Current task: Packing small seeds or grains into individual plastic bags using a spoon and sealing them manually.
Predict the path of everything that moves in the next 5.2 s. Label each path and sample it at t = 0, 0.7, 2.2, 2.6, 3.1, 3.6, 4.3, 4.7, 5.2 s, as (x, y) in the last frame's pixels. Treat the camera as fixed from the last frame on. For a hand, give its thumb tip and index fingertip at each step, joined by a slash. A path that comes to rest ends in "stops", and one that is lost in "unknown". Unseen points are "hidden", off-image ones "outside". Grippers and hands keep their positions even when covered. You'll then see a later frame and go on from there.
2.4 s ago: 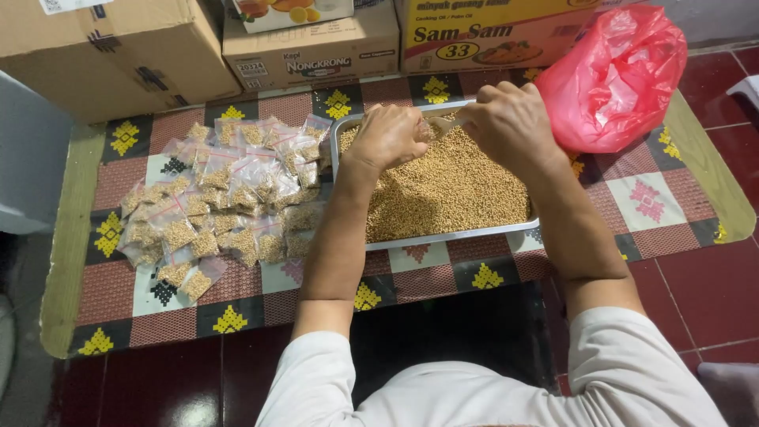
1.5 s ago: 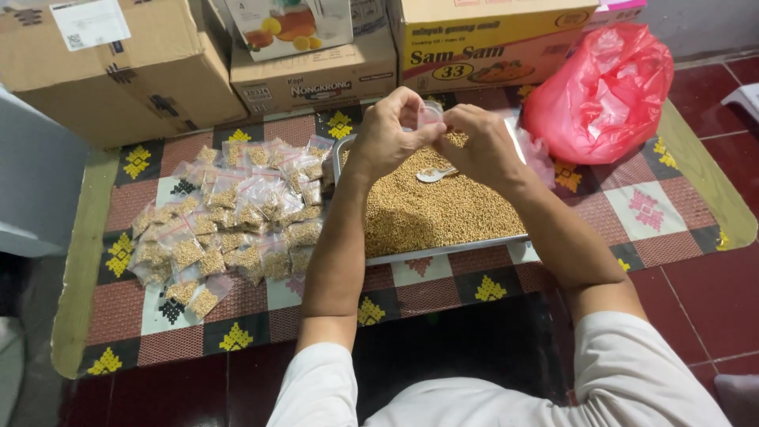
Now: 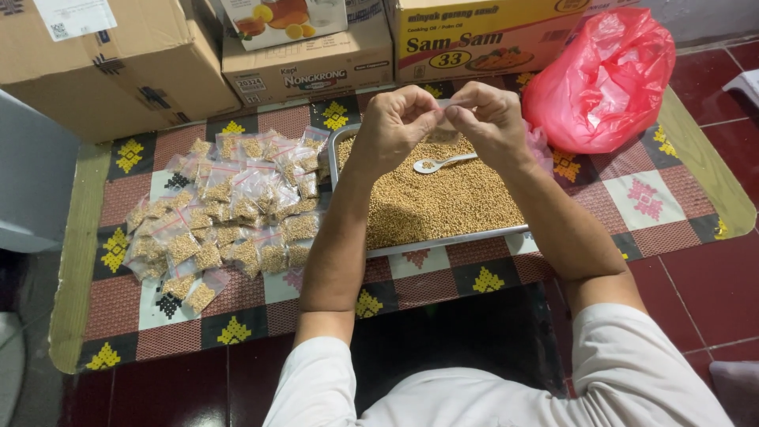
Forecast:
small clear zip bag: (441, 123) (438, 127) hidden hidden (257, 188) stops
small clear zip bag: hidden hidden hidden (626, 24) (450, 113) (443, 121) (443, 112) (445, 98) (428, 109)
left hand: (437, 118)/(438, 120) (443, 114)/(444, 118) (310, 121)/(299, 98) (322, 108)/(320, 89) (456, 112)/(444, 111) (440, 111)/(442, 122) (450, 112)/(446, 107) (464, 125)/(437, 73) (439, 117)/(428, 91)
right hand: (447, 109)/(446, 110) (445, 108)/(445, 111) (582, 90)/(595, 89) (646, 18)/(645, 20) (469, 103)/(465, 101) (480, 107)/(470, 98) (458, 112)/(457, 116) (474, 98)/(441, 87) (468, 99)/(447, 100)

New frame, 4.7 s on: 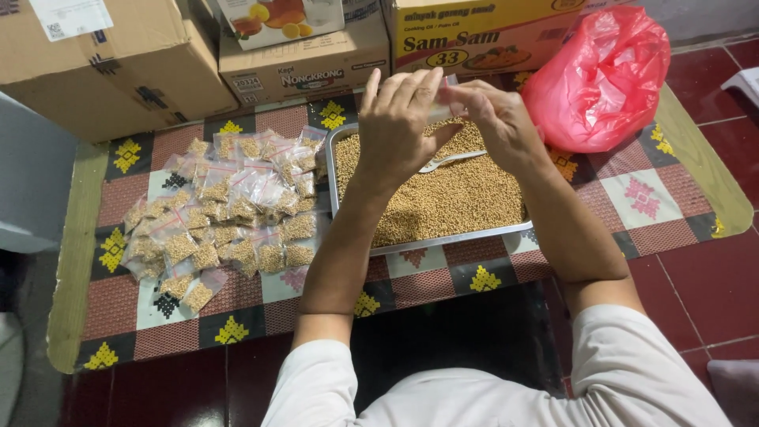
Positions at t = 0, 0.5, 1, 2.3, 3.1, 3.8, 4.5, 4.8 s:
white plastic spoon: (446, 161) (446, 161) (434, 163) (431, 136) (440, 164) stops
small clear zip bag: (445, 98) (427, 109) (386, 97) (413, 138) (431, 117) (434, 125) (439, 128) (441, 132)
left hand: (464, 125)/(437, 73) (438, 117)/(428, 91) (399, 111)/(387, 82) (410, 154)/(403, 148) (426, 116)/(419, 110) (433, 116)/(433, 117) stops
right hand: (474, 98)/(441, 87) (468, 99)/(446, 100) (447, 162)/(457, 160) (447, 135)/(445, 132) (437, 116)/(438, 120) (441, 109)/(438, 107) (441, 109)/(439, 108) (441, 112)/(441, 115)

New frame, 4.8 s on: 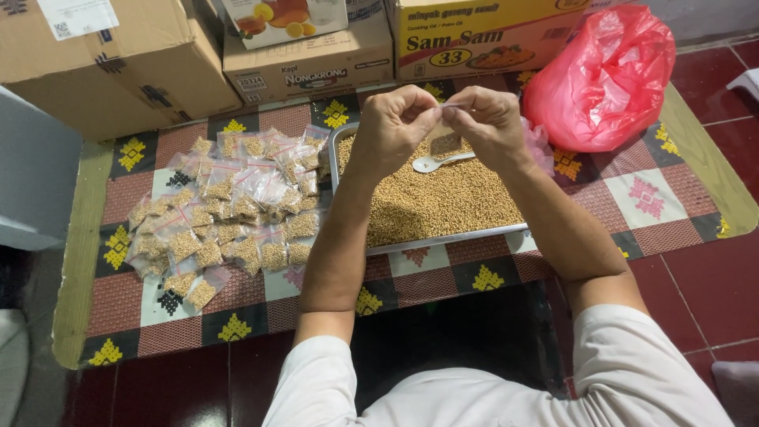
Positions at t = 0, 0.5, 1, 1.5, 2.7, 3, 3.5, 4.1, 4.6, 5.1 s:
small clear zip bag: (444, 129) (436, 122) (402, 138) (279, 198) stops
small clear zip bag: hidden hidden hidden hidden (442, 113) (429, 98) (435, 106) (435, 126) (443, 97) (436, 98)
left hand: (436, 115)/(439, 117) (432, 113)/(434, 117) (396, 120)/(401, 127) (284, 130)/(275, 114) (438, 113)/(435, 72) (420, 104)/(419, 106) (427, 105)/(431, 109) (430, 117)/(428, 129) (421, 129)/(420, 131) (460, 117)/(428, 62)
right hand: (444, 109)/(443, 111) (447, 106)/(444, 107) (469, 84)/(464, 79) (587, 88)/(591, 88) (467, 91)/(455, 98) (461, 89)/(443, 73) (454, 107)/(451, 107) (443, 131)/(446, 126) (469, 87)/(463, 83) (453, 94)/(437, 103)

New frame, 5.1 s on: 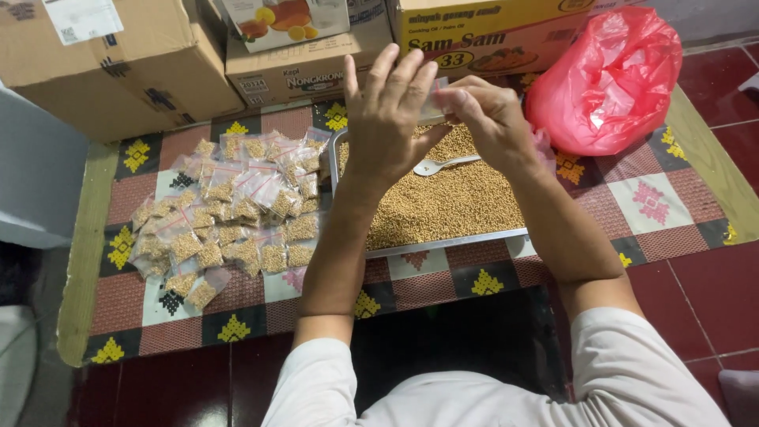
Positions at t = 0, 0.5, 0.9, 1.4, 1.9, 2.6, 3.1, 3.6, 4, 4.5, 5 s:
white plastic spoon: (445, 164) (445, 164) (445, 164) (440, 162) (446, 146) (443, 125) (433, 133) (450, 131) (447, 167) stops
small clear zip bag: (435, 100) (426, 108) (420, 113) (398, 102) (392, 116) (412, 131) (418, 135) (409, 127) (426, 121) (437, 128) (441, 127)
left hand: (459, 118)/(427, 63) (446, 117)/(428, 83) (427, 117)/(420, 98) (408, 116)/(400, 86) (394, 126)/(388, 111) (400, 134)/(401, 139) (413, 147)/(409, 139) (413, 133)/(406, 126) (435, 138)/(423, 122) (432, 123)/(427, 124) (439, 124)/(437, 131)
right hand: (452, 96)/(436, 104) (450, 101)/(432, 118) (452, 98)/(439, 106) (456, 156)/(456, 156) (453, 129)/(468, 143) (464, 123)/(455, 114) (446, 129)/(452, 132) (475, 130)/(478, 127) (435, 147)/(441, 130) (440, 130)/(441, 128) (447, 116)/(444, 118)

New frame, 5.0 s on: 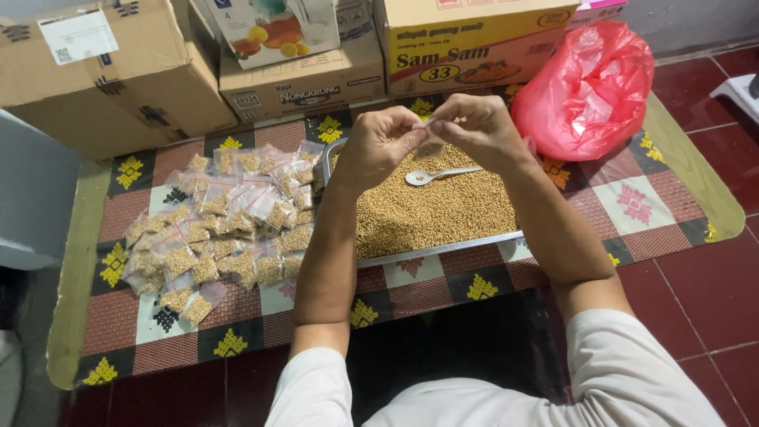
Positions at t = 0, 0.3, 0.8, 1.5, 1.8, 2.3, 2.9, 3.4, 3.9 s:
small clear zip bag: (428, 138) (433, 141) (432, 132) (432, 138) (432, 140) (429, 128) (439, 108) (429, 135) (420, 135)
left hand: (427, 135)/(425, 142) (429, 132)/(428, 137) (422, 127)/(423, 132) (431, 132)/(434, 136) (427, 132)/(430, 141) (420, 123)/(423, 129) (432, 129)/(435, 130) (430, 125)/(436, 124) (407, 119)/(412, 121)
right hand: (434, 128)/(431, 129) (433, 128)/(430, 131) (439, 122)/(438, 126) (434, 126)/(433, 126) (434, 127)/(434, 132) (439, 119)/(439, 122) (449, 106)/(451, 109) (445, 120)/(442, 112) (439, 125)/(431, 114)

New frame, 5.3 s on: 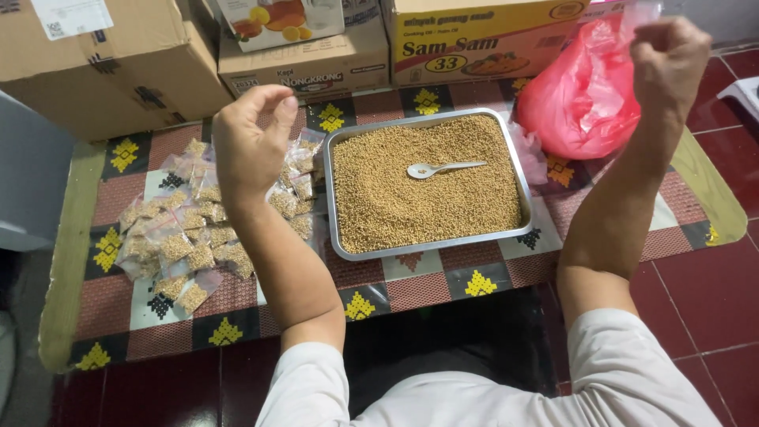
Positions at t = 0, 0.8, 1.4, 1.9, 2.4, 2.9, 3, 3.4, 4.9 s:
white plastic spoon: (440, 168) (440, 168) (440, 168) (437, 165) (427, 163) (451, 121) (452, 121) (450, 132) (439, 175)
small clear zip bag: (640, 20) (454, 111) (429, 105) (384, 99) (389, 114) (402, 127) (405, 130) (418, 140) (418, 137)
left hand: (293, 100)/(294, 93) (463, 138)/(461, 88) (437, 118)/(432, 95) (398, 113)/(392, 87) (390, 122)/(392, 106) (401, 139)/(401, 134) (404, 142)/(404, 138) (414, 149)/(411, 144) (419, 154)/(425, 144)
right hand: (639, 44)/(632, 32) (465, 122)/(473, 116) (454, 122)/(449, 120) (455, 166)/(456, 163) (437, 158)/(438, 157) (465, 128)/(463, 118) (469, 127)/(466, 116) (472, 133)/(469, 131) (450, 139)/(435, 127)

